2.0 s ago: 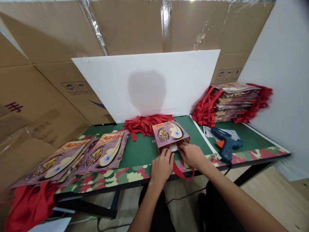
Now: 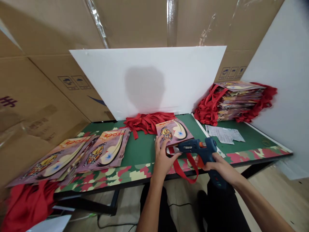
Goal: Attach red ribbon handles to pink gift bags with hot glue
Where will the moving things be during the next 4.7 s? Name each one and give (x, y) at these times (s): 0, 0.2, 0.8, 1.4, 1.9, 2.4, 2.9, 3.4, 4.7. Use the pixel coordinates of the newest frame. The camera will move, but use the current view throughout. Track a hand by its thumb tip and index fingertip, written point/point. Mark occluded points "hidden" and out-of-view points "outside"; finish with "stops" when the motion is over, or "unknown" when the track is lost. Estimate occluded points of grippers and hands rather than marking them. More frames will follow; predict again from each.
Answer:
blue hot glue gun: (204, 151) (196, 149) (193, 151) (192, 150) (199, 148) (201, 146) (194, 147) (210, 146) (194, 148)
right hand: (205, 166)/(206, 162) (197, 164)/(194, 160) (193, 164)/(192, 163) (192, 164)/(191, 164) (198, 161)/(200, 162) (201, 160)/(203, 162) (197, 161)/(203, 165) (206, 162)/(206, 162) (196, 163)/(194, 158)

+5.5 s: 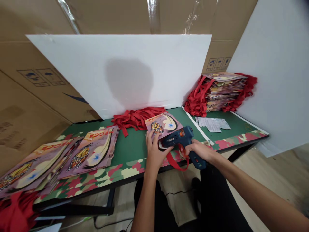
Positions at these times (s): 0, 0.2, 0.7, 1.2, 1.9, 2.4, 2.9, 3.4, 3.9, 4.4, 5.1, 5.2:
blue hot glue gun: (183, 139) (186, 137) (191, 135) (183, 139) (188, 139) (213, 136) (225, 130) (225, 135) stops
left hand: (170, 145)/(161, 134) (170, 146)/(161, 135) (170, 146)/(162, 135) (171, 146)/(162, 135) (171, 146)/(162, 136) (170, 146)/(162, 136) (168, 145)/(161, 136) (167, 145)/(161, 136) (170, 150)/(167, 142) stops
right hand: (186, 153)/(186, 153) (189, 150)/(190, 149) (194, 148)/(199, 147) (189, 151)/(195, 152) (192, 153)/(191, 153) (215, 145)/(210, 145) (221, 131)/(228, 140) (179, 147)/(175, 138) (174, 143)/(171, 138) (171, 144)/(168, 139) (173, 143)/(173, 139) (172, 144)/(173, 138)

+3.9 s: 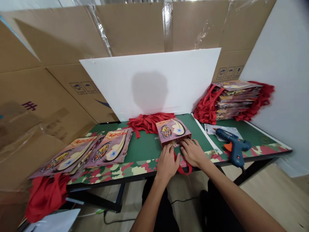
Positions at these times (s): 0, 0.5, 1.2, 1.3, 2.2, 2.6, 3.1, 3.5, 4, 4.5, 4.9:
pink printed gift bag: (173, 131) (173, 131) (173, 132) (173, 132) (173, 132) (172, 131) (172, 131) (172, 136) (168, 146) (168, 146) (165, 147)
left hand: (177, 154)/(175, 145) (176, 154)/(175, 144) (176, 153)/(176, 144) (176, 153)/(175, 144) (171, 155)/(173, 145) (174, 154)/(174, 145) (173, 152)/(176, 148) (164, 136)/(169, 129) (181, 168)/(178, 164) (159, 157)/(166, 141) (157, 151)/(163, 143)
right hand: (182, 147)/(179, 143) (178, 147)/(176, 143) (181, 147)/(181, 143) (180, 148)/(181, 142) (188, 150)/(181, 142) (179, 151)/(177, 143) (179, 146)/(179, 142) (184, 146)/(183, 139) (175, 148)/(169, 142) (170, 129)/(164, 128) (176, 151)/(170, 150)

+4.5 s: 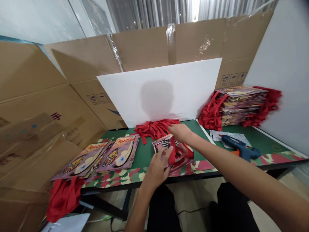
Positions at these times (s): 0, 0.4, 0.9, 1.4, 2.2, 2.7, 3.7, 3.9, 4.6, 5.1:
pink printed gift bag: (174, 152) (171, 153) (174, 153) (175, 153) (173, 149) (172, 150) (177, 161) (176, 161) (170, 165) (171, 165)
red ribbon strip: hidden hidden hidden hidden hidden (183, 132) (191, 207) (186, 197) (203, 190) (202, 188)
left hand: (166, 163)/(172, 147) (164, 156)/(169, 149) (164, 158)/(171, 149) (165, 160)/(173, 150) (169, 166)/(169, 148) (169, 171)/(173, 171) (179, 177)/(165, 164) (181, 179)/(167, 165) (187, 183)/(174, 166) (192, 186)/(177, 168)
right hand: (175, 135)/(170, 134) (182, 157)/(176, 156) (179, 163)/(173, 163) (185, 176)/(177, 171) (184, 183)/(175, 176) (186, 131)/(188, 132) (175, 165)/(172, 161) (181, 170)/(180, 173) (186, 177)/(186, 181) (190, 176)/(187, 174)

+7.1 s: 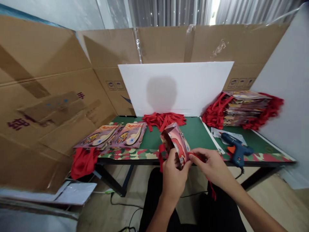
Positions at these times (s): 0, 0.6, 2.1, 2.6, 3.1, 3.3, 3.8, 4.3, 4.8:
red ribbon strip: (211, 184) (195, 172) (193, 170) (196, 163) (237, 155) (241, 191) (191, 172) (197, 184) (204, 189)
left hand: (191, 160)/(184, 153) (186, 156)/(183, 148) (184, 155)/(181, 147) (175, 152)/(172, 145) (167, 150)/(161, 136) (177, 154)/(166, 135) (180, 154)/(173, 146) (184, 159)/(177, 149) (191, 165)/(182, 152)
right hand: (190, 156)/(188, 158) (190, 155)/(189, 160) (188, 155)/(185, 149) (199, 161)/(205, 169) outside/(303, 153) (259, 154)/(250, 151) (187, 147)/(186, 153) (191, 148)/(188, 151) (194, 152)/(192, 158)

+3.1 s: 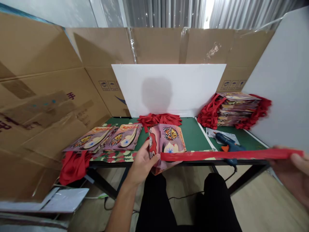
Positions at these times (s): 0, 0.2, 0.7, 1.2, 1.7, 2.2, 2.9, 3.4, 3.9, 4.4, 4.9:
pink printed gift bag: (167, 144) (176, 147) (170, 145) (170, 146) (174, 148) (173, 149) (175, 150) (177, 147) (172, 135) (174, 134) (174, 133)
red ribbon strip: (229, 155) (233, 190) (185, 173) (191, 185) (198, 191) (201, 191) (191, 189) (193, 184) (178, 169) (180, 167) (179, 166)
left hand: (162, 152)/(156, 138) (171, 156)/(161, 137) (174, 155)/(167, 148) (178, 161)/(171, 151) (185, 166)/(176, 153) (183, 170)/(179, 159) (183, 166)/(179, 153) (183, 166)/(187, 153) (172, 149)/(183, 147) (176, 154)/(175, 149) (171, 155)/(175, 152)
right hand: (297, 153)/(287, 151) (248, 154)/(241, 151) (181, 149)/(181, 155) (185, 150)/(182, 153) (188, 154)/(186, 160) (189, 154)/(188, 163) (187, 157)/(184, 158) (190, 155)/(190, 152) (188, 150)/(186, 145) (182, 152)/(181, 150) (184, 150)/(181, 150)

